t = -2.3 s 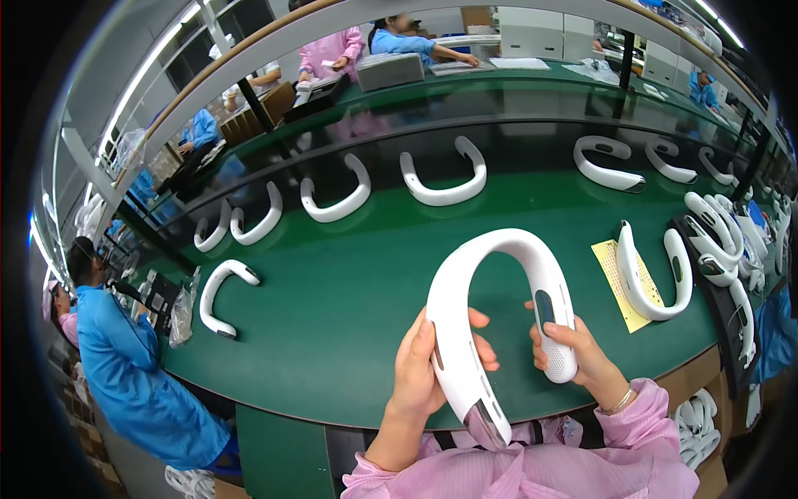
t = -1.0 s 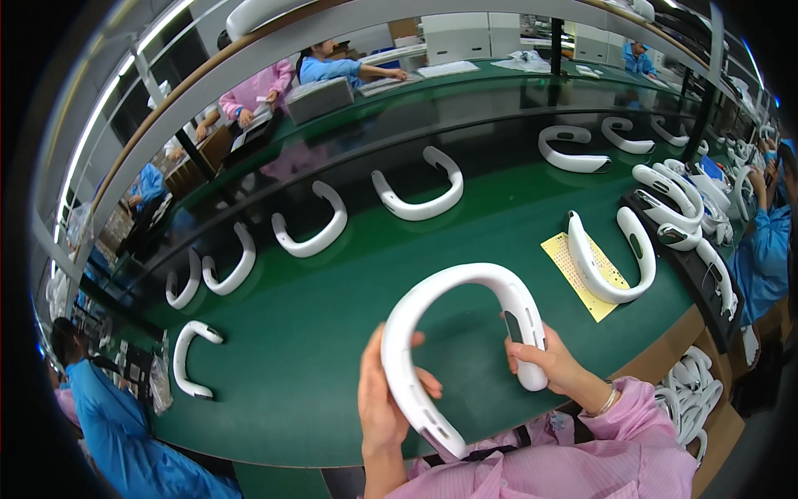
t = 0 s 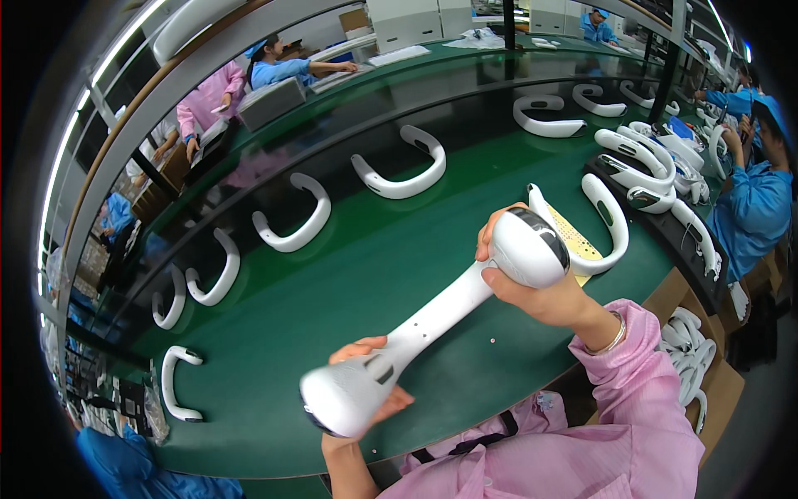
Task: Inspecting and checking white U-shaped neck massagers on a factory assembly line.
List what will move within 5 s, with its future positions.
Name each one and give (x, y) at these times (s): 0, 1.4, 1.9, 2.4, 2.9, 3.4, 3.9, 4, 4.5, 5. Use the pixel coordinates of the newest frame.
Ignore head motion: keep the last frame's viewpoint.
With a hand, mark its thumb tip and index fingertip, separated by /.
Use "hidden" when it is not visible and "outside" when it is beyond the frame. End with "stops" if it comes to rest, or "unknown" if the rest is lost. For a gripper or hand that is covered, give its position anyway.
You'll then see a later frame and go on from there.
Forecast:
white U-shaped neck massager: (436, 318) (481, 130) stops
white U-shaped neck massager: (407, 188) (449, 152) (352, 298) (328, 312) (321, 300) (322, 316) (308, 325) (297, 342) (345, 344) (331, 396)
left hand: (396, 406)/(375, 350) (452, 179)/(442, 164) (325, 388)/(353, 336) (316, 398)/(340, 360) (314, 384)/(343, 344) (318, 418)/(352, 373) (310, 375)/(310, 353) (334, 361)/(337, 345) (323, 395)/(382, 371) (303, 396)/(329, 363)
right hand: (486, 282)/(484, 235) (514, 180)/(514, 143) (459, 327)/(452, 304) (443, 347)/(437, 334) (425, 340)/(420, 327) (425, 350)/(416, 334) (437, 370)/(417, 324) (410, 406)/(382, 353) (403, 332)/(366, 286) (396, 271)/(405, 244)

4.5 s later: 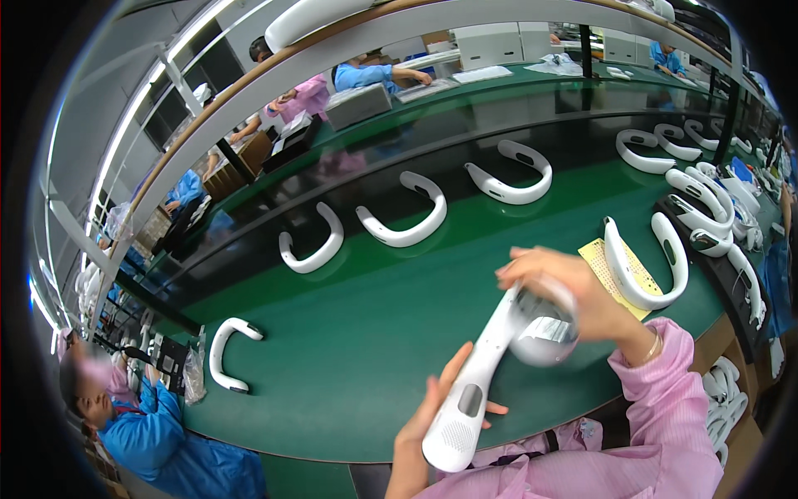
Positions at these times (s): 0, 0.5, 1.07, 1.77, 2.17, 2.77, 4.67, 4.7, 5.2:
white U-shaped neck massager: (511, 312) (497, 353) (585, 170) hidden hidden hidden (615, 169) stops
white U-shaped neck massager: (515, 195) (515, 195) (515, 195) (513, 187) (512, 184) (502, 288) (581, 303) stops
white U-shaped neck massager: (409, 235) (409, 235) (409, 235) (409, 235) (455, 226) (528, 369) stops
white U-shaped neck massager: (317, 258) (317, 258) (317, 258) (317, 258) (317, 258) (317, 258) (472, 282) (474, 280) (499, 285)
left hand: (427, 376)/(479, 362) (414, 373)/(433, 348) (465, 330)/(471, 323) (466, 233)/(451, 213) (492, 247)/(482, 231) (458, 305)/(458, 289) (407, 374)/(452, 358) (408, 370)/(453, 356) (461, 360)/(493, 328)
right hand: (526, 319)/(509, 272) (527, 265)/(529, 245) (618, 153)/(612, 162) unknown

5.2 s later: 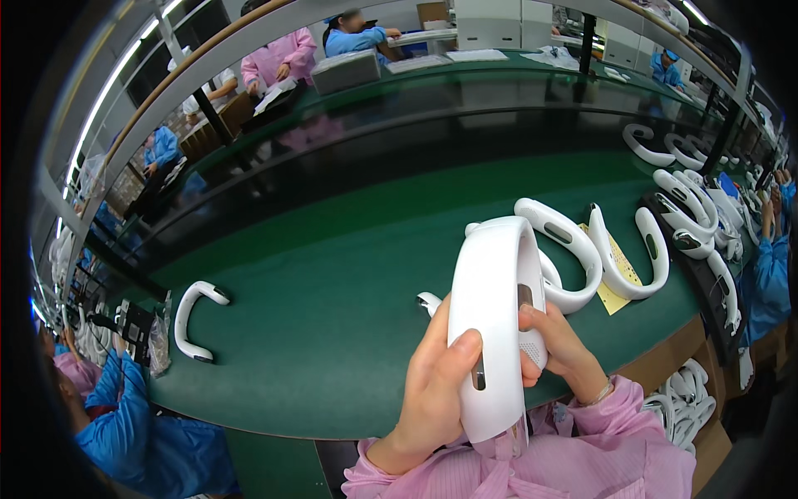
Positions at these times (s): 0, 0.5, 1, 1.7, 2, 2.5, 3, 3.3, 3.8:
white U-shaped neck massager: (493, 256) (491, 261) (465, 262) (469, 252) (480, 294) (433, 335) (430, 312) (358, 319) (317, 286)
left hand: (464, 328)/(493, 296) (459, 346)/(486, 305) (409, 326)/(383, 296) (400, 317)/(436, 307) (412, 397)/(393, 312) (336, 279)/(380, 285) (327, 283)/(359, 264) (347, 298)/(348, 283) (325, 290)/(337, 279)
right hand: (521, 307)/(504, 294) (520, 312)/(503, 295) (556, 322)/(545, 266) (504, 326)/(475, 274) (528, 271)/(535, 228) (490, 216)/(481, 234) (463, 240)/(464, 230) (446, 273)/(425, 275) (447, 366)/(426, 337)

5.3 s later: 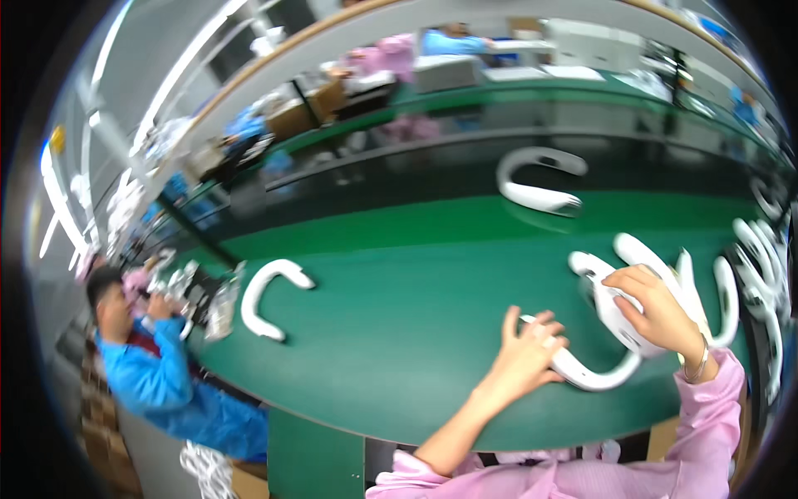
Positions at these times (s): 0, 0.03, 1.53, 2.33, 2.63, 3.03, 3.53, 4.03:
white U-shaped neck massager: (655, 318) (656, 322) (678, 334) stops
white U-shaped neck massager: (596, 378) (599, 378) (624, 287) (639, 318) (636, 318) (636, 281) (593, 325) (661, 316)
left hand: (572, 384)/(578, 351) (570, 382)/(575, 349) (515, 351)/(554, 351) (612, 368)/(618, 354) (605, 363)/(613, 350) (536, 352)/(540, 327) (526, 329)/(527, 315) (518, 344)/(544, 329)
right hand: (626, 304)/(616, 288) (633, 314)/(624, 297) (643, 355)/(625, 328) (598, 342)/(579, 346) (597, 343)/(578, 348) (634, 333)/(610, 330) (607, 419)/(609, 325) (641, 351)/(647, 312)

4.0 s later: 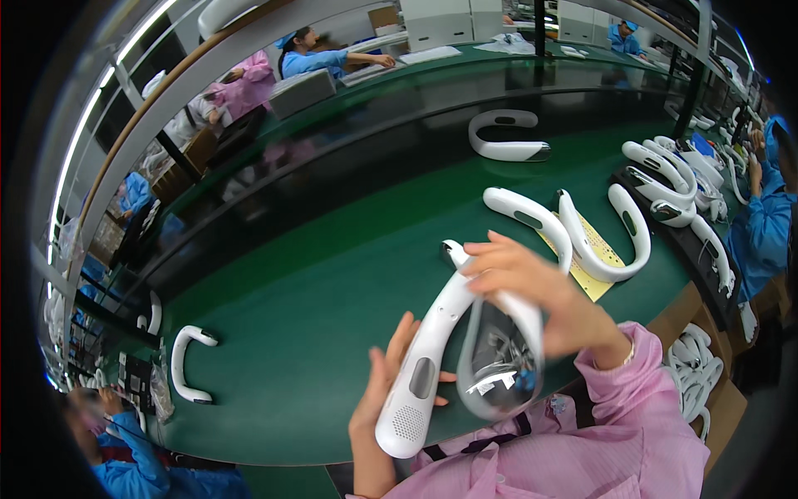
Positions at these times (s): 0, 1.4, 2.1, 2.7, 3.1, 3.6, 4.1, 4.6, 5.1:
white U-shaped neck massager: (557, 249) (557, 249) (548, 292) (400, 275) (383, 274) (385, 284) (394, 283) (390, 324) (391, 336)
white U-shaped neck massager: (464, 293) (378, 245) (501, 129) stops
left hand: (370, 351)/(411, 323) (314, 311)/(335, 291) (489, 354)/(481, 301) (360, 357)/(399, 332) (375, 342)/(421, 319) (401, 341)/(441, 323) (409, 357)/(444, 334) (381, 333)/(368, 316) (407, 325)/(420, 308)
right hand: (502, 321)/(479, 282) (447, 185)/(442, 188) (530, 338)/(514, 315) (500, 307)/(483, 286) (493, 303)/(477, 305) (482, 305)/(462, 312) (486, 308)/(466, 310) (515, 363)/(484, 304) (458, 382)/(432, 309)

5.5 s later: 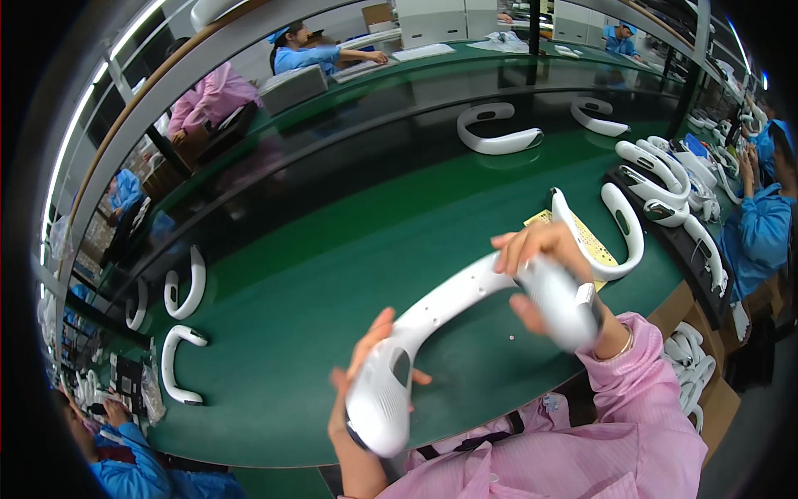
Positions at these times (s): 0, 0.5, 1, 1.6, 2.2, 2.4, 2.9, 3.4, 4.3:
white U-shaped neck massager: (455, 293) (442, 365) (396, 280) (363, 181) stops
white U-shaped neck massager: (612, 271) (612, 271) (612, 271) (607, 264) (455, 346) (411, 265) (397, 257) (410, 274) (389, 285)
left hand: (364, 354)/(393, 320) (328, 336)/(351, 311) (324, 319)/(340, 300) (400, 333)/(402, 320) (432, 427)/(399, 366) (342, 385)/(386, 347) (357, 357)/(405, 329) (397, 369)/(435, 338) (355, 360)/(337, 323)
right hand: (522, 290)/(519, 267) (493, 250)/(482, 237) (441, 193)/(433, 202) (590, 281)/(595, 253) (522, 360)/(524, 248) (516, 313)/(486, 277) (501, 296)/(477, 307) (490, 299)/(458, 311) (506, 325)/(486, 285)

